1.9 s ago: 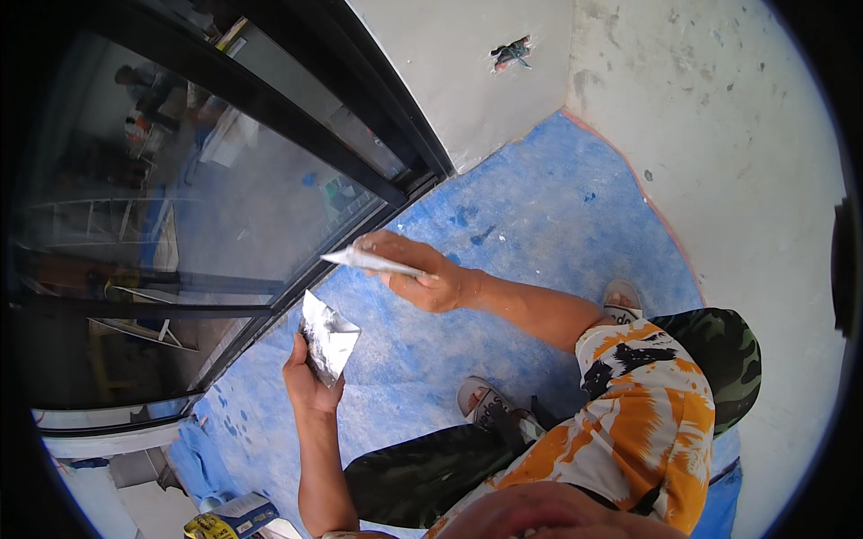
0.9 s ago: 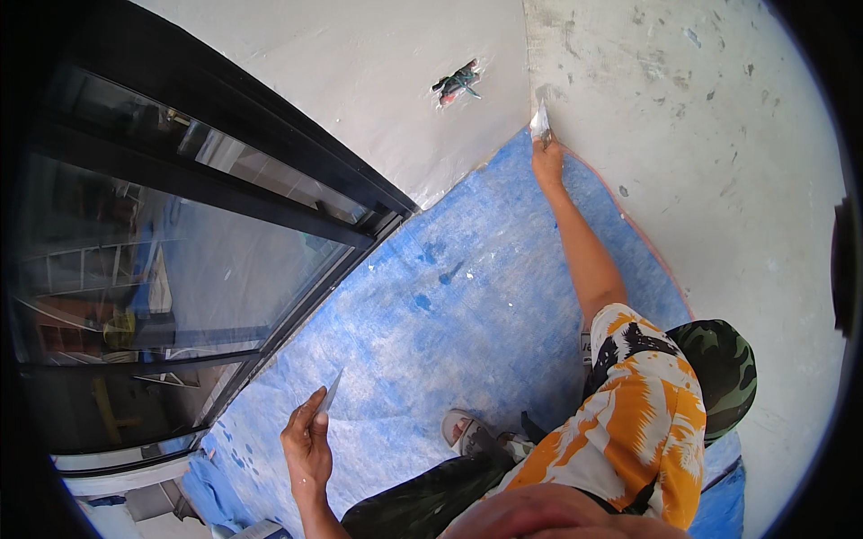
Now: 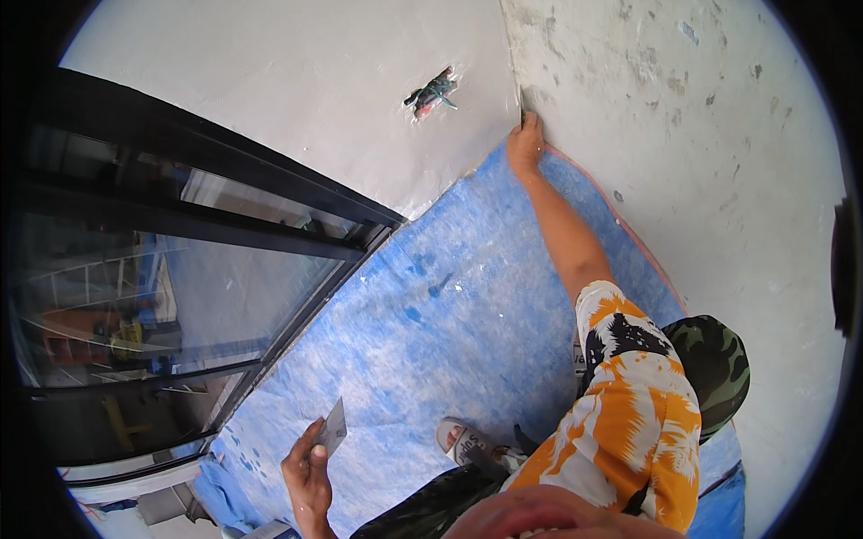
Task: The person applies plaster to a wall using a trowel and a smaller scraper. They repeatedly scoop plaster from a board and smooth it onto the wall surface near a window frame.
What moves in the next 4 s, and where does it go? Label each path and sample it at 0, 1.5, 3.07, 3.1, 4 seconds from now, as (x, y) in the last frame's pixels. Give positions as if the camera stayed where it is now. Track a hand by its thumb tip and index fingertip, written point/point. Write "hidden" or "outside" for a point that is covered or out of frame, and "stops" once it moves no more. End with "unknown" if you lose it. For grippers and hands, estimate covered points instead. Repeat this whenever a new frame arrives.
wide metal plastering blade: (520, 105) (499, 59) (510, 80) (511, 82) (444, 158)
left hand: (321, 441)/(319, 425) (327, 444)/(324, 427) (319, 457)/(319, 440) (320, 456)/(320, 440) (310, 459)/(315, 444)
right hand: (516, 126)/(521, 114) (501, 90)/(506, 65) (504, 106)/(515, 79) (503, 105)/(513, 77) (459, 164)/(457, 134)

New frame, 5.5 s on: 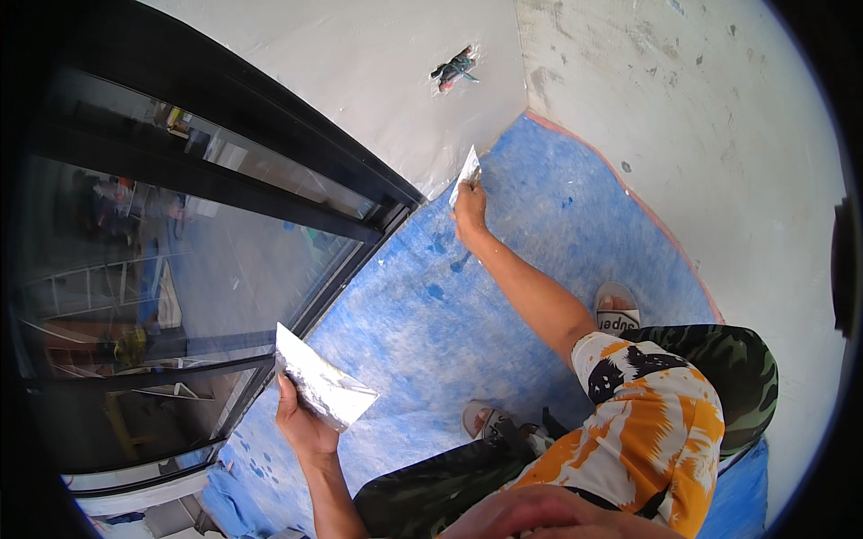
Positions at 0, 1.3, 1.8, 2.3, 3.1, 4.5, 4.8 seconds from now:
wide metal plastering blade: (321, 381) (309, 426) (301, 433) (302, 413) (438, 412) (424, 421) (431, 429)
small metal scraper: (467, 174) (481, 119) (479, 163) (407, 235) (471, 194) (447, 149) (443, 192)
left hand: (278, 378)/(291, 354) (271, 428)/(282, 405) (264, 435)/(274, 410) (270, 421)/(277, 396) (428, 444)/(427, 421) (418, 452)/(417, 429) (425, 457)/(422, 433)
right hand: (460, 186)/(461, 175) (478, 138)/(486, 112) (467, 185)/(474, 163) (413, 250)/(410, 236) (475, 192)/(472, 188) (450, 152)/(451, 144) (444, 182)/(447, 175)

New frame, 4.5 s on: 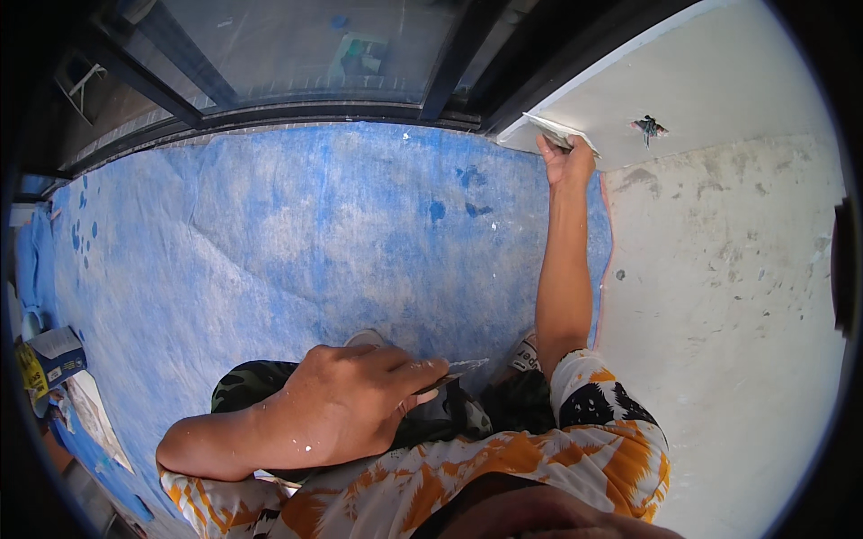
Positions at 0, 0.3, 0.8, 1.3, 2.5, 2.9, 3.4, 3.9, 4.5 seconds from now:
wide metal plastering blade: (456, 368) (461, 382) (448, 377) (439, 383) (410, 352) (331, 256) (306, 325) (291, 334) (265, 291)
small metal scraper: (560, 133) (506, 146) (554, 152) (525, 152) (493, 115) (401, 260) (573, 165) (508, 148) (469, 140)
left hand: (416, 401)/(435, 371) (424, 411)/(441, 380) (411, 409)/(426, 381) (403, 409)/(422, 380) (383, 355)/(385, 330) (305, 200)/(333, 199) (248, 284)/(272, 232) (226, 307)/(252, 254) (192, 285)/(224, 222)
right hand: (563, 139)/(562, 133) (520, 143)/(521, 139) (532, 157)/(553, 153) (498, 150)/(526, 153) (477, 136)/(506, 123) (401, 280)/(390, 266) (557, 165)/(574, 166) (489, 156)/(516, 146) (454, 157)/(465, 141)

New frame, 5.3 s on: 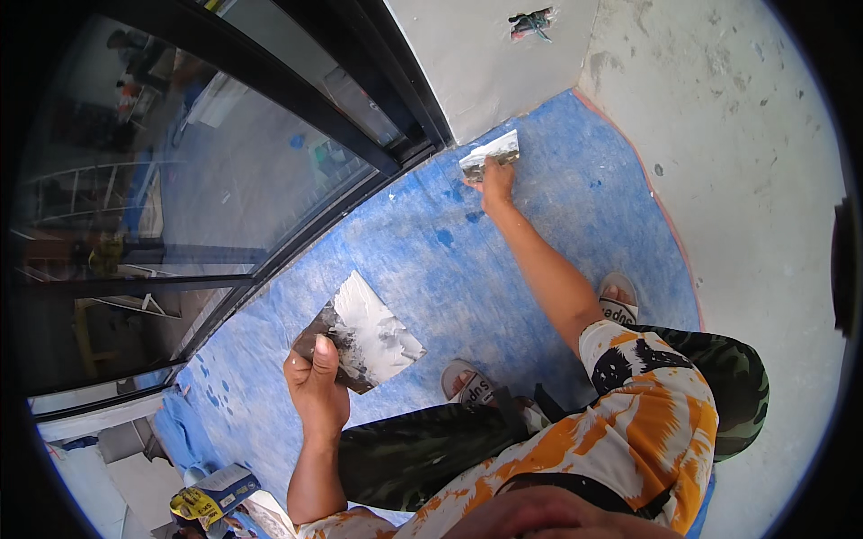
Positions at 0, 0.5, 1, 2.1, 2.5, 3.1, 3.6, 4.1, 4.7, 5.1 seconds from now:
wide metal plastering blade: (359, 334) (347, 352) (357, 363) (354, 358) (359, 361) (362, 351) (329, 326) (325, 348) (288, 314) (548, 129)
small metal scraper: (489, 156) (466, 165) (474, 144) (491, 141) (472, 97) (484, 96) (468, 170) (440, 102) (419, 274) (371, 306)
left hand: (316, 340)/(326, 323) (310, 353)/(319, 339) (319, 361)/(327, 347) (312, 351)/(323, 336) (320, 351)/(333, 340) (314, 334)/(332, 319) (285, 311)/(308, 288) (278, 330)/(299, 304) (258, 355)/(266, 311) (362, 333)/(359, 310)
right hand: (485, 150)/(490, 147) (466, 159)/(465, 154) (473, 137)/(479, 131) (488, 134)/(489, 125) (481, 97)/(481, 89) (485, 101)/(482, 89) (471, 185)/(463, 167) (430, 127)/(449, 100) (428, 282)/(403, 264) (556, 149)/(546, 137)

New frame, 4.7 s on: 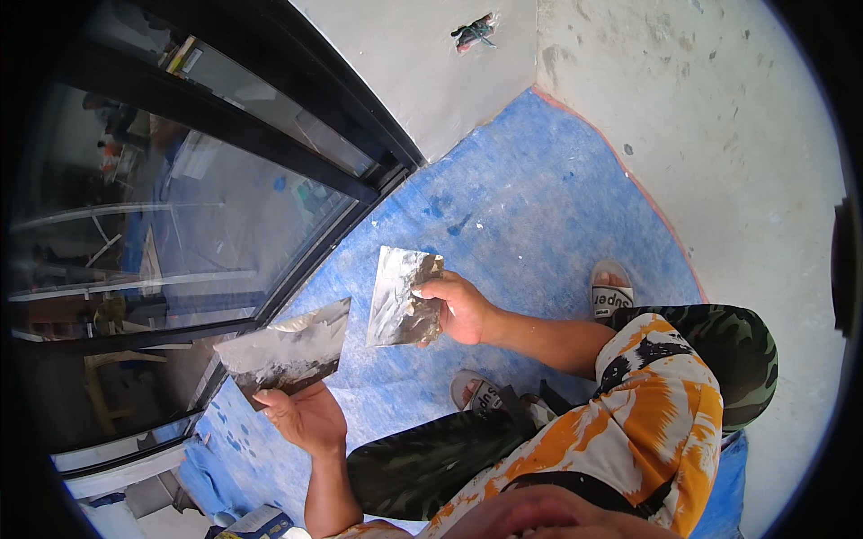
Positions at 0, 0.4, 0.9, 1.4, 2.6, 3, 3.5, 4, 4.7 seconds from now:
wide metal plastering blade: (286, 352) (509, 133) (533, 72) (507, 87) (528, 79) (535, 91) (452, 135) (494, 102) (330, 352)
small metal scraper: (405, 296) (362, 334) (362, 389) (367, 397) (371, 403) (371, 408) (368, 417) (361, 436) (379, 324)
left hand: (264, 393)/(265, 351) (358, 360)/(353, 339) (346, 403)/(340, 392) (347, 415)/(339, 395) (348, 418)/(340, 400) (346, 421)/(337, 406) (339, 441)/(325, 422) (327, 463)/(314, 447) (295, 349)/(319, 330)
right hand: (415, 303)/(389, 289) (520, 151)/(509, 142) (528, 83)/(535, 72) (512, 99)/(517, 82) (523, 94)/(529, 80) (530, 106)/(532, 92) (451, 155)/(464, 127) (489, 123)/(494, 101) (407, 314)/(369, 312)

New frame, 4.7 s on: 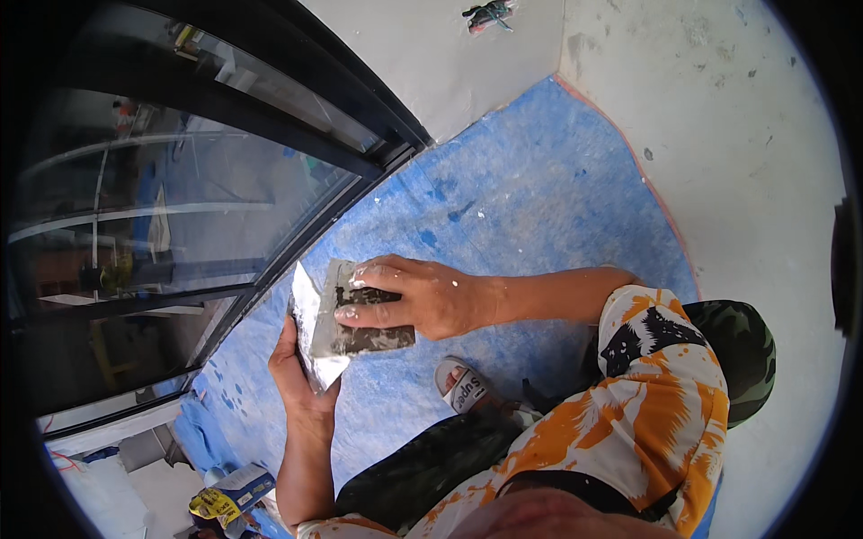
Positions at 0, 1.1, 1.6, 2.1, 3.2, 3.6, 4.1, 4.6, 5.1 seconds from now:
wide metal plastering blade: (314, 330) (394, 403) (388, 397) (302, 348) (524, 508) (458, 513) (329, 362) (352, 300) (342, 282)
small metal scraper: (361, 309) (499, 109) (510, 93) (343, 320) (352, 224) (349, 271) (336, 324) (391, 286) (373, 283)
left hand: (282, 325)/(305, 309) (382, 421)/(384, 403) (374, 415)/(374, 399) (273, 354)/(283, 334) (528, 508)/(528, 507) (461, 519)/(459, 518) (338, 378)/(329, 367) (324, 291)/(338, 273) (315, 282)/(322, 270)
right hand: (391, 300)/(352, 297) (503, 98)/(498, 96) (525, 82)/(516, 80) (373, 325)/(333, 322) (351, 211)/(347, 216) (345, 259)/(340, 264) (331, 304)/(321, 305) (419, 291)/(381, 291) (396, 288)/(364, 299)

